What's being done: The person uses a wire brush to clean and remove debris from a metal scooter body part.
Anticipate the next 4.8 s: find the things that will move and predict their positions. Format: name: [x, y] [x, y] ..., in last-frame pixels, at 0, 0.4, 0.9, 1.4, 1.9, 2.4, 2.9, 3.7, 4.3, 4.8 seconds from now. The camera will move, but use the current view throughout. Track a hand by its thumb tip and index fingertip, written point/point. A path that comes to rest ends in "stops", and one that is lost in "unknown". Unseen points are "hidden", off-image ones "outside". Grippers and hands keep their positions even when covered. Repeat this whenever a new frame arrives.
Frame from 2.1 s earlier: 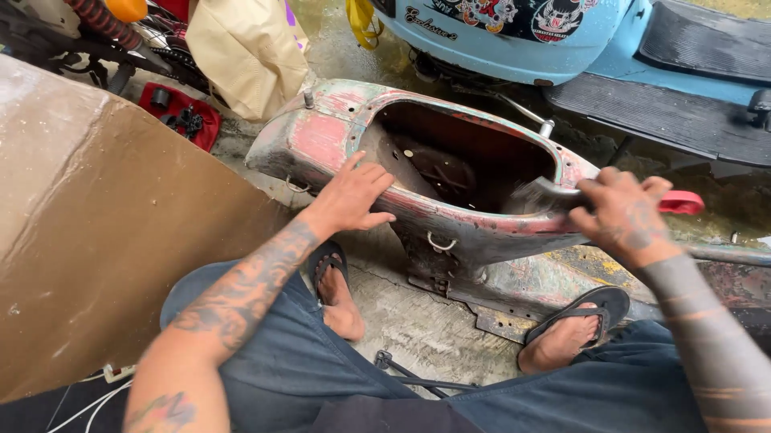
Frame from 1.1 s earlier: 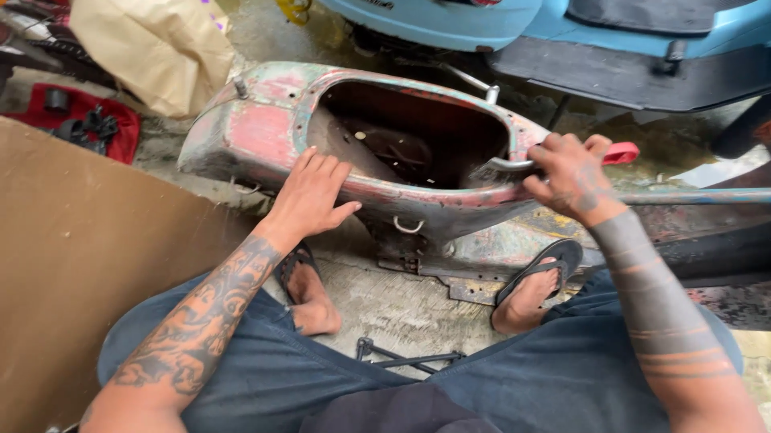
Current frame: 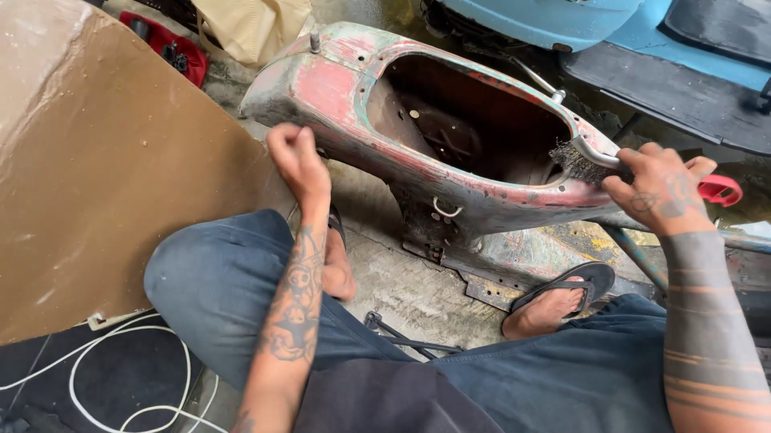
wire brush with red handle: [644, 174] [627, 193] [635, 195] [640, 199] [656, 183] [655, 180] [669, 182] [657, 174] [685, 192] [645, 174]
left hand: [304, 136]/[300, 134] [275, 141]/[305, 122] [268, 132]/[292, 111] [264, 131]/[283, 108] [268, 133]/[293, 113] [260, 137]/[291, 120] [256, 142]/[288, 125] [272, 136]/[301, 133] [392, 110]/[390, 81] [400, 183]/[401, 141]
right hand: [611, 182]/[620, 169] [592, 202]/[599, 186] [606, 204]/[609, 186] [608, 207]/[613, 193] [618, 191]/[628, 184] [618, 192]/[630, 182] [631, 192]/[643, 183] [620, 181]/[629, 175] [641, 193]/[653, 185] [609, 181]/[623, 172]

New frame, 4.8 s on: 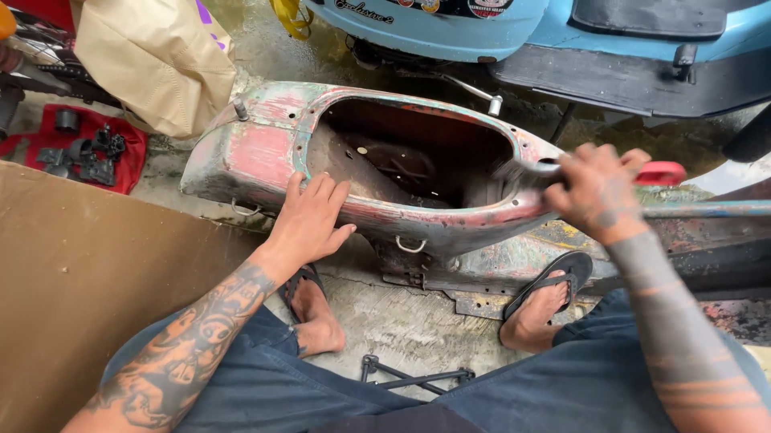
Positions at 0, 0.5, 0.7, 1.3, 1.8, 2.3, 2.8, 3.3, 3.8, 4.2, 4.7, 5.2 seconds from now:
wire brush with red handle: [584, 173] [592, 176] [586, 177] [613, 170] [581, 184] [554, 197] [530, 210] [525, 209] [516, 207] [509, 200] [450, 193] [450, 189]
right hand: [553, 185]/[564, 174] [556, 187]/[568, 171] [559, 191]/[566, 178] [576, 180]/[588, 174] [554, 196]/[560, 181] [529, 207]/[531, 200] [512, 228]/[515, 220] [501, 226]/[508, 221] [491, 227]/[495, 217] [486, 216]/[488, 209] [437, 210]/[436, 201] [440, 211]/[434, 201]

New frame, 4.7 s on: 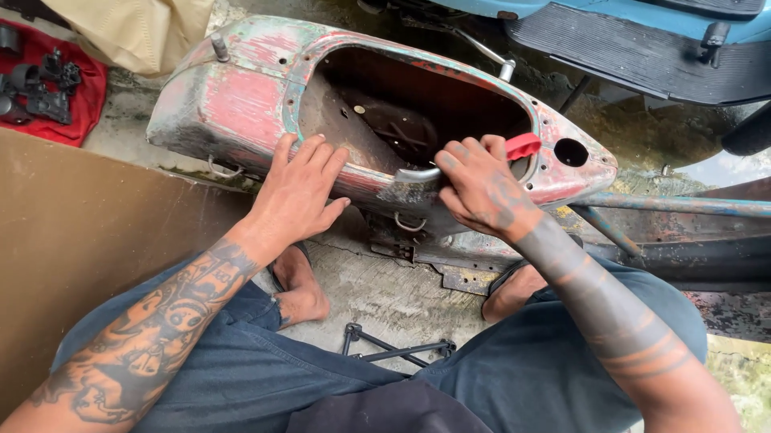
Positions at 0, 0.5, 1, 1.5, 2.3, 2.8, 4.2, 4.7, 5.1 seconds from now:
wire brush with red handle: [464, 167] [465, 163] [483, 161] [347, 127] [500, 153] [406, 137] [394, 124] [439, 141] [609, 154]
left hand: [344, 203]/[342, 151] [343, 201]/[341, 151] [283, 167]/[269, 100] [258, 161]/[232, 86] [247, 153]/[231, 83] [241, 144]/[233, 88] [245, 143]/[238, 88] [238, 146]/[238, 90] [261, 151]/[258, 103]
right hand: [448, 185]/[447, 176] [451, 186]/[445, 176] [467, 185]/[458, 166] [340, 147]/[327, 132] [489, 173]/[484, 168] [398, 158]/[386, 148] [386, 150]/[367, 134] [419, 163]/[404, 151] [578, 162]/[572, 139]

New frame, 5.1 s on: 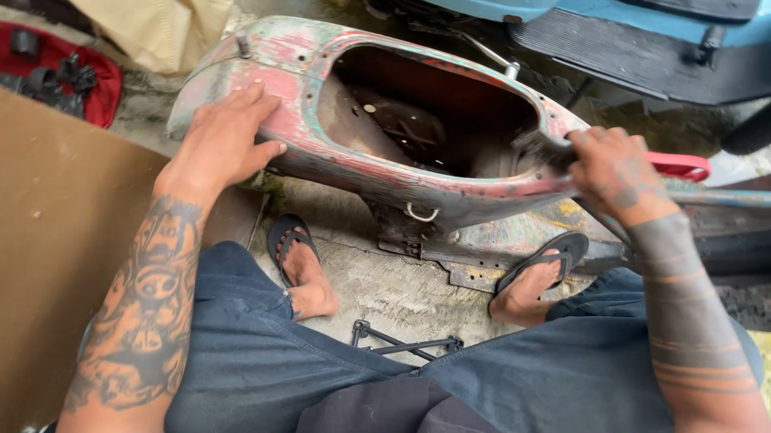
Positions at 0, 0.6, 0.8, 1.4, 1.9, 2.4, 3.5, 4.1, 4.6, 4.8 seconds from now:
wire brush with red handle: [612, 158] [653, 171] [581, 191] [662, 164] [655, 153] [606, 176] [627, 200] [727, 143] [714, 126] [712, 127]
left hand: [275, 148]/[274, 102] [343, 196]/[342, 152] [345, 201]/[344, 154] [349, 198]/[350, 148] [348, 200]/[347, 149] [349, 206]/[348, 153] [346, 198]/[343, 148] stops
right hand: [582, 165]/[576, 143] [618, 178]/[625, 166] [549, 203]/[548, 194] [631, 165]/[631, 155] [619, 155]/[623, 147] [576, 186]/[569, 174] [602, 186]/[605, 179] [706, 150]/[741, 115] [684, 130]/[720, 93] [690, 130]/[706, 97]

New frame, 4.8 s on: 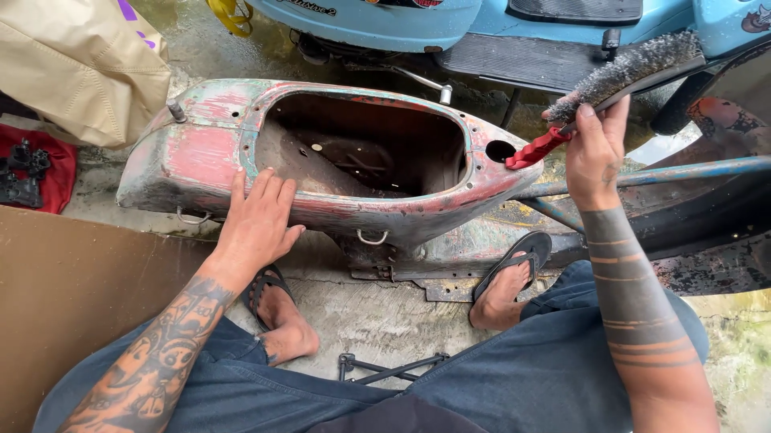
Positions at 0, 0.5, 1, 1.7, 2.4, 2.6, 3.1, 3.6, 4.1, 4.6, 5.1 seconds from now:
wire brush with red handle: [602, 105] [594, 106] [571, 92] [487, 118] [491, 148] [493, 152] [482, 166] [479, 174] [477, 183] [488, 172] [484, 175]
left hand: [299, 225]/[287, 181] [301, 232]/[290, 183] [302, 232]/[290, 184] [329, 224]/[327, 184] [464, 211]/[459, 209] [461, 208]/[457, 209] [450, 202]/[449, 206] [451, 188]/[441, 203] [457, 181]/[441, 195] [482, 216]/[470, 151] [479, 194]/[479, 147]
right hand: [585, 110]/[590, 80] [549, 129]/[579, 92] [521, 133]/[532, 114] [479, 191]/[489, 131] [470, 233]/[497, 167] [476, 238]/[496, 172] [474, 251]/[488, 180] [474, 253]/[476, 186] [482, 237]/[475, 185] [477, 241]/[489, 179] [477, 247]/[486, 185]

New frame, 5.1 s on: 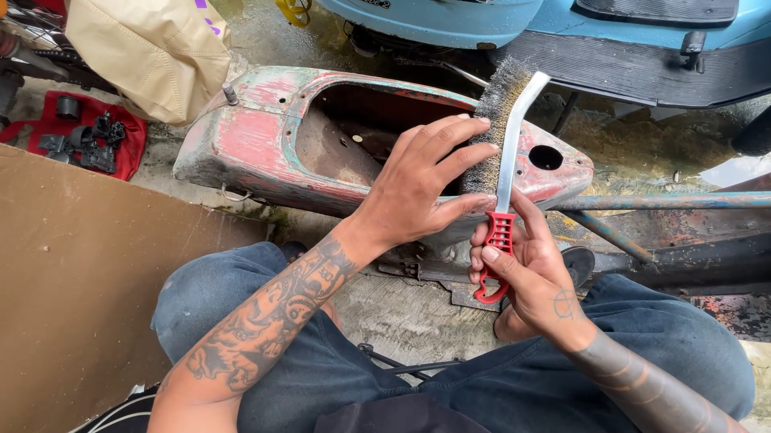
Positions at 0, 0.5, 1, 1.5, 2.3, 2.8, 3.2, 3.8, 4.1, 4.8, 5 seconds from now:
wire brush with red handle: [504, 178] [500, 183] [501, 184] [506, 184] [562, 141] [586, 184] [576, 198] [577, 211] [573, 212] [573, 216] [583, 205]
left hand: [494, 198]/[498, 147] [489, 207]/[495, 159] [488, 207]/[492, 161] [493, 196]/[495, 143] [447, 201]/[452, 145] [361, 215]/[339, 191] stops
right hand: [488, 253]/[507, 188] [486, 257]/[501, 192] [485, 257]/[503, 192] [490, 257]/[508, 193] [590, 193]/[576, 153] [603, 206]/[589, 175] [594, 223]/[580, 183] [587, 230]/[576, 189] [585, 233]/[579, 192] [580, 244]/[570, 194] [588, 233]/[591, 187]

